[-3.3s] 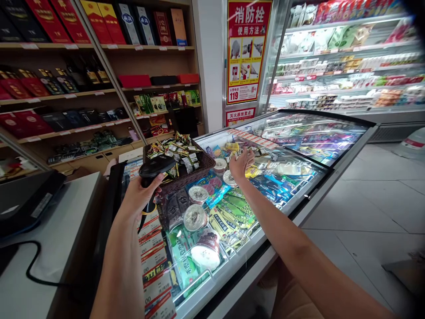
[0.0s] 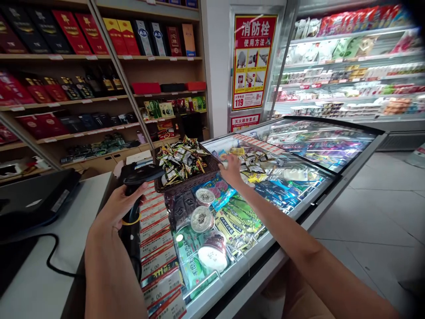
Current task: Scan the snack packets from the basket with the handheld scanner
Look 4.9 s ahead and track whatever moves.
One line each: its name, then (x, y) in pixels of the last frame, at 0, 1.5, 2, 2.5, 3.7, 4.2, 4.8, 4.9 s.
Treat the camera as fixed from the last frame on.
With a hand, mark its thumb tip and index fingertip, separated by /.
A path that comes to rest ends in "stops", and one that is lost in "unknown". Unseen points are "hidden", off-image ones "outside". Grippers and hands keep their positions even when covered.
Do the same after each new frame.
black handheld barcode scanner: (141, 177) (185, 176) (133, 178) (127, 179) (193, 172) (172, 168) (195, 173) (199, 174)
bunch of black-and-gold snack packets: hidden (222, 171) (259, 159) hidden hidden hidden hidden hidden
bunch of black-and-gold snack packets: hidden hidden hidden (187, 169) (211, 174) (216, 168) (221, 162) (222, 161)
left hand: (153, 184)/(144, 192) (190, 187)/(183, 187) (145, 184)/(136, 191) (142, 184)/(135, 190) (198, 177)/(196, 184) (179, 171)/(179, 176) (201, 181)/(195, 184) (204, 183)/(197, 184)
right hand: (220, 165)/(221, 159) (227, 158)/(230, 163) (252, 160)/(257, 154) (182, 178)/(187, 163) (208, 178)/(207, 174) (219, 165)/(216, 173) (232, 157)/(232, 165) (231, 156)/(233, 165)

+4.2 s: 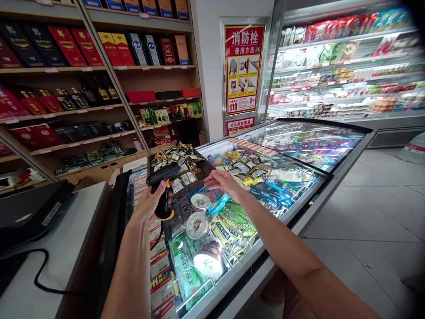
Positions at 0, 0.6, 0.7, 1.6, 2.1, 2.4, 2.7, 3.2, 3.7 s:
black handheld barcode scanner: (163, 177) (187, 181) (191, 181) (187, 179) (170, 179) (158, 178) (155, 178) (174, 180) (182, 180)
bunch of black-and-gold snack packets: (208, 174) (213, 167) (214, 167) (241, 165) hidden hidden hidden hidden hidden
bunch of black-and-gold snack packets: hidden hidden hidden hidden hidden (197, 158) (194, 158) (219, 165) hidden
left hand: (169, 180)/(171, 184) (192, 189)/(188, 191) (196, 190)/(190, 191) (193, 188)/(185, 192) (178, 186)/(172, 191) (165, 184)/(161, 190) (163, 183)/(161, 189) (182, 187)/(177, 191) (189, 188)/(183, 191)
right hand: (210, 172)/(208, 179) (223, 162)/(225, 171) (223, 162)/(225, 170) (237, 168)/(250, 161) (232, 164)/(240, 158) (204, 161)/(206, 158) (199, 161)/(198, 161) (224, 163)/(224, 161) unknown

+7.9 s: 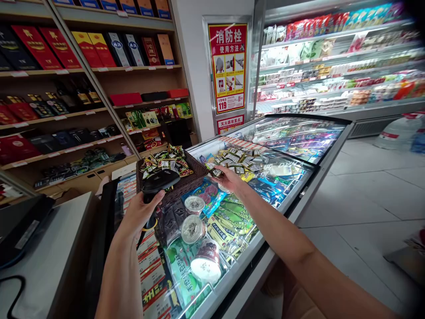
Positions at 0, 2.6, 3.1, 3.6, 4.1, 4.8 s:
black handheld barcode scanner: (158, 183) (110, 196) (104, 197) (131, 187) (179, 185) (180, 183)
bunch of black-and-gold snack packets: hidden hidden (165, 172) (208, 160) (215, 170) (215, 173)
left hand: (167, 191)/(162, 198) (125, 199)/(119, 211) (118, 201)/(116, 213) (141, 193)/(138, 201) (186, 192)/(180, 198) (189, 192)/(181, 200)
right hand: (214, 166)/(217, 167) (205, 162)/(209, 156) (162, 174)/(168, 168) (210, 154)/(207, 158) (220, 165)/(221, 172) (221, 167)/(222, 173)

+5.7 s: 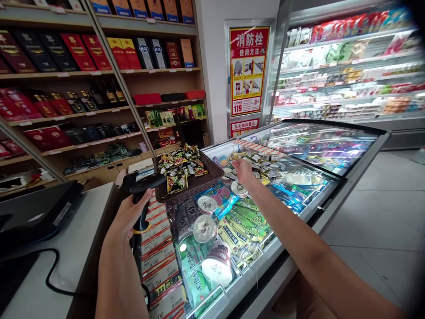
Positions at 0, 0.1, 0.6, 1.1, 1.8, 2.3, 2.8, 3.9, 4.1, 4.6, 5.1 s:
black handheld barcode scanner: (146, 186) (138, 186) (135, 186) (157, 180) (193, 181) (200, 180) (201, 179) (199, 179) (202, 179) (191, 176) hidden
bunch of black-and-gold snack packets: hidden hidden (174, 181) (228, 163) (228, 171) (230, 170) (228, 174) (224, 174) (227, 172) hidden hidden
left hand: (156, 190)/(150, 199) (150, 191)/(144, 200) (146, 190)/(143, 200) (163, 186)/(162, 193) (202, 188)/(196, 194) (209, 188)/(201, 194) (208, 185)/(202, 191) (208, 188)/(201, 190) (209, 188)/(201, 186) (200, 184)/(190, 187) unknown
right hand: (236, 158)/(238, 158) (217, 160)/(219, 158) (182, 190)/(173, 180) (228, 155)/(227, 160) (231, 163)/(231, 166) (239, 160)/(234, 164) (228, 167)/(230, 166) (228, 164)/(226, 165) (235, 162)/(232, 162) unknown

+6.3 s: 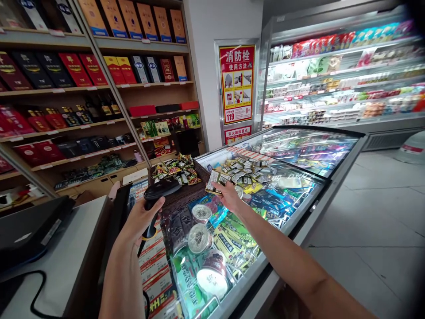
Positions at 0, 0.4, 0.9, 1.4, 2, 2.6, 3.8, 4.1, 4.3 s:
black handheld barcode scanner: (161, 190) (174, 189) (209, 194) (198, 189) (150, 194) (142, 197) (180, 195) (182, 194) (188, 194)
bunch of black-and-gold snack packets: (216, 183) (220, 181) (225, 178) (226, 182) hidden hidden hidden hidden hidden
left hand: (170, 198)/(163, 204) (181, 196)/(174, 203) (212, 202)/(207, 201) (204, 197)/(196, 197) (159, 198)/(152, 206) (150, 200)/(143, 211) (184, 203)/(178, 210) (187, 203)/(181, 209) (193, 203)/(188, 205)
right hand: (212, 182)/(217, 177) (226, 172)/(221, 173) (237, 171)/(233, 167) (238, 174)/(234, 171) (224, 175)/(226, 167) unknown

